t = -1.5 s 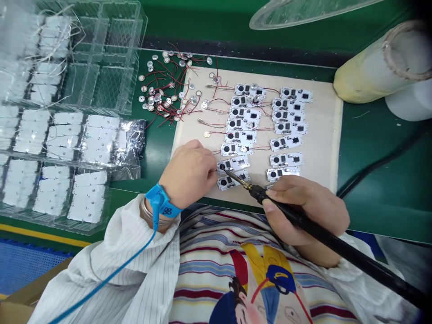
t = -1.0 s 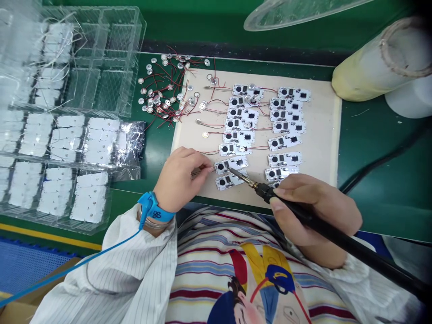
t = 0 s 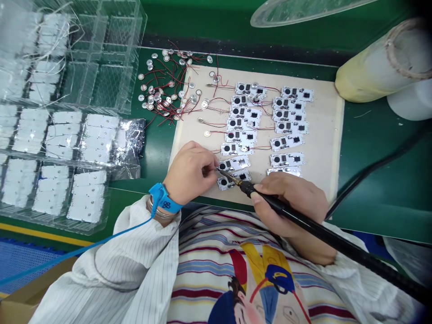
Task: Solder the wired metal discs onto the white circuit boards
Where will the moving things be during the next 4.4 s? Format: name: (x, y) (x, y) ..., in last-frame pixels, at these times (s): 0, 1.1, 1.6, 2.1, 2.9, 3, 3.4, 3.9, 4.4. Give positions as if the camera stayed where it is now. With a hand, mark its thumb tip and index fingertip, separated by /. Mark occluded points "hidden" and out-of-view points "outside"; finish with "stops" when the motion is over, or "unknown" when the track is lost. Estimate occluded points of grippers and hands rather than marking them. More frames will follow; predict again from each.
black soldering iron: (316, 230) (354, 238) (377, 246) (344, 215) (374, 212) (370, 211) (355, 215) (335, 209) (323, 223)
metal disc with red and black wires: (214, 168) (212, 173) (204, 175) stops
metal disc with red and black wires: hidden hidden (169, 98) (228, 151) (264, 173) (263, 172) (270, 179) (245, 190) (201, 186)
left hand: (211, 170)/(212, 176) (208, 164)/(204, 166) (170, 99)/(164, 99) (233, 145)/(224, 139) (258, 174)/(247, 166) (255, 171)/(243, 164) (265, 186)/(265, 178) (254, 194)/(253, 195) (211, 186)/(211, 189)
right hand: (255, 193)/(260, 196) (306, 205)/(316, 214) (322, 213)/(339, 220) (285, 186)/(285, 170) (300, 180)/(334, 167) (299, 179)/(327, 167) (288, 187)/(311, 174) (271, 194)/(296, 178) (270, 190)/(268, 173)

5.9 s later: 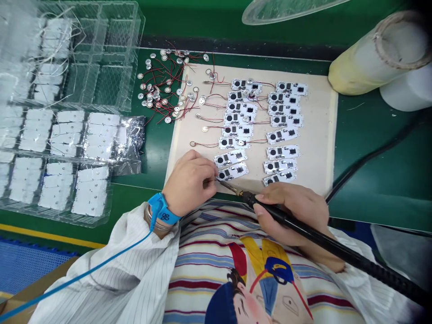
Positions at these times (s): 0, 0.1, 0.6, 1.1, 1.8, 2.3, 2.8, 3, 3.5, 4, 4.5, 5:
black soldering iron: (317, 237) (317, 238) (324, 234) (328, 233) (317, 234) (314, 238) (331, 234) (332, 227) (352, 232) (377, 211) outside (427, 208)
metal disc with red and black wires: (214, 179) (214, 179) (210, 180) (207, 180) (214, 180) (213, 180) (198, 168) (192, 163) stops
metal disc with red and black wires: hidden hidden hidden hidden hidden hidden hidden hidden (170, 114) (182, 108) (311, 174) (308, 176)
left hand: (212, 180)/(213, 187) (212, 180)/(213, 187) (214, 181)/(218, 184) (211, 178)/(213, 178) (210, 182)/(214, 187) (210, 182)/(215, 187) (212, 184)/(217, 190) (198, 162)/(198, 159) (167, 123)/(167, 123) (186, 109)/(178, 109) (299, 177)/(286, 178) (299, 177)/(292, 181)
right hand: (259, 204)/(263, 203) (257, 206)/(258, 208) (275, 203)/(277, 205) (281, 203)/(286, 204) (262, 203)/(264, 204) (259, 205)/(260, 205) (282, 206)/(283, 206) (292, 203)/(299, 204) (307, 209)/(318, 208) (323, 187)/(307, 172) (345, 178)/(392, 163) (326, 187)/(381, 164)

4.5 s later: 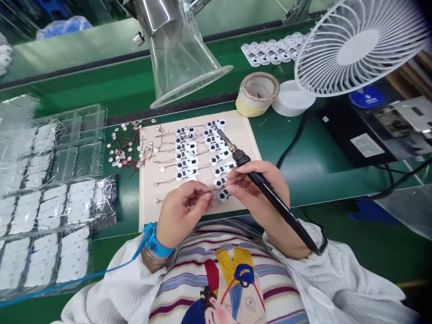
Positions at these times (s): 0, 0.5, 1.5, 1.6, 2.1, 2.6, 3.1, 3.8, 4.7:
black soldering iron: (270, 193) (266, 194) (297, 194) (301, 192) (290, 202) (287, 201) (284, 205) (290, 203) (287, 203)
metal disc with red and black wires: (213, 190) (214, 192) (205, 176) (206, 176) (213, 172) (212, 172) (212, 173) (208, 167) (213, 172)
left hand: (211, 194)/(209, 195) (211, 193)/(213, 196) (209, 176)/(210, 182) (211, 174)/(212, 182) (209, 176)/(210, 182) (209, 177)/(209, 182) (208, 177)/(209, 182) (212, 173)/(214, 174) (210, 174)/(212, 178)
right hand: (229, 188)/(239, 173) (226, 196)/(235, 175) (257, 177)/(265, 165) (259, 176)/(265, 169) (250, 188)/(251, 186) (245, 187)/(245, 185) (242, 188)/(244, 186) (254, 185)/(258, 186) (247, 187)/(249, 187)

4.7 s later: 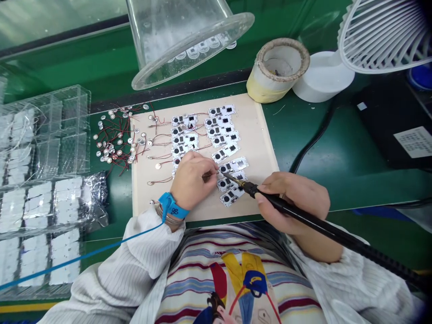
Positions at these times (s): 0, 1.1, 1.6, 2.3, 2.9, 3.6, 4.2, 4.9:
black soldering iron: (317, 225) (317, 222) (294, 213) (302, 225) (316, 210) (287, 229) (332, 242) (320, 250)
metal disc with red and black wires: (217, 172) (216, 171) (206, 176) stops
metal disc with red and black wires: hidden hidden hidden (141, 141) (222, 189) (227, 201) (214, 186) (214, 188)
left hand: (212, 174)/(215, 179) (211, 174)/(215, 178) (163, 156)/(165, 157) (138, 144)/(135, 141) (218, 196)/(209, 187) (226, 203)/(225, 207) (209, 192)/(211, 198) (209, 192)/(212, 199)
right hand: (259, 195)/(263, 198) (264, 193)/(270, 197) (269, 198)/(275, 200) (268, 206)/(274, 209) (250, 196)/(261, 171) (241, 203)/(241, 202) (271, 212)/(279, 213) (259, 213)/(261, 215)

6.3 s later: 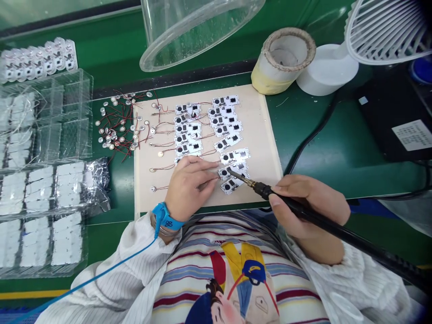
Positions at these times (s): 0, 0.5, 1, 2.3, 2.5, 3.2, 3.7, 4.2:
black soldering iron: (324, 222) (326, 223) (315, 222) (316, 226) (318, 233) (317, 236) (317, 234) (337, 229)
right hand: (270, 195)/(276, 198) (271, 195)/(278, 198) (259, 195)/(262, 197) (259, 195)/(262, 199) (258, 198)/(261, 204) (258, 200)/(260, 205) (259, 199)/(263, 205) (278, 195)/(284, 203)

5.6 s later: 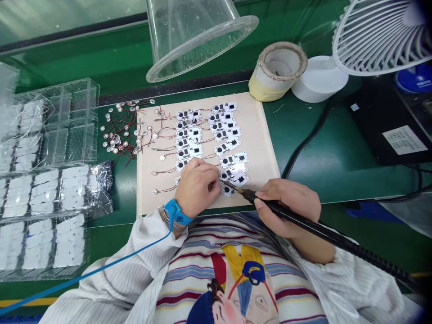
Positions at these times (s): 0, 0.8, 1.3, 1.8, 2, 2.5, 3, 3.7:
black soldering iron: (315, 228) (319, 230) (329, 215) (301, 201) (293, 196) (295, 200) (302, 195) (271, 201)
metal disc with red and black wires: (219, 180) (220, 180) (214, 182) (207, 185) (207, 185) (207, 185) hidden hidden
metal disc with red and black wires: hidden hidden hidden (125, 132) (124, 132) (153, 152) (228, 181) (229, 190)
left hand: (216, 181)/(217, 187) (216, 180)/(218, 188) (213, 183)/(214, 183) (121, 136)/(121, 138) (126, 134)/(123, 137) (149, 146)/(151, 144) (212, 183)/(211, 176) (229, 193)/(229, 194)
right hand: (258, 201)/(259, 203) (265, 200)/(268, 205) (283, 192)/(289, 193) unknown

